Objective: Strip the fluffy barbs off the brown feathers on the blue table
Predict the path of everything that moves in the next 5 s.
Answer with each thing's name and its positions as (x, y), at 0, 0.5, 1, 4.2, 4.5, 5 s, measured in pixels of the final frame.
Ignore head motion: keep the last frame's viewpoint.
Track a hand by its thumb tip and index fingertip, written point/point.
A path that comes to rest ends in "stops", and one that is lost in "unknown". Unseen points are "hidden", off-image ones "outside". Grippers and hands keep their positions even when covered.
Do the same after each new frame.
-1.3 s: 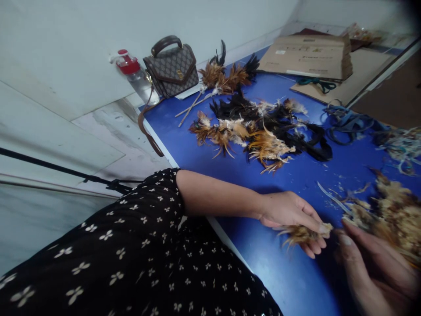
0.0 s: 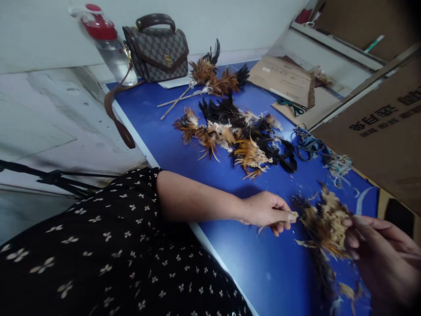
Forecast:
left hand: (312, 225)/(291, 223) (313, 218)/(294, 217) (304, 226)/(292, 216) (311, 224)/(291, 219) (307, 232)/(289, 224) (301, 232)/(286, 223)
right hand: (352, 218)/(353, 221) (293, 227)/(295, 223) (297, 232)/(298, 228) unknown

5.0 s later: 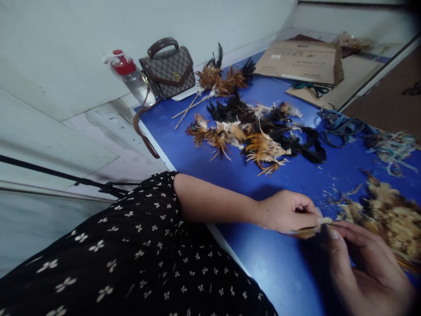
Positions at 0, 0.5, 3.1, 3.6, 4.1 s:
small bunch of brown feathers: (310, 231) (311, 230) (304, 251) (296, 256) (301, 254)
left hand: (337, 234)/(317, 223) (335, 231)/(319, 223) (324, 267)/(324, 244) (320, 270)/(316, 247) (325, 267)/(324, 244)
right hand: (327, 235)/(330, 230) (325, 239)/(340, 221) unknown

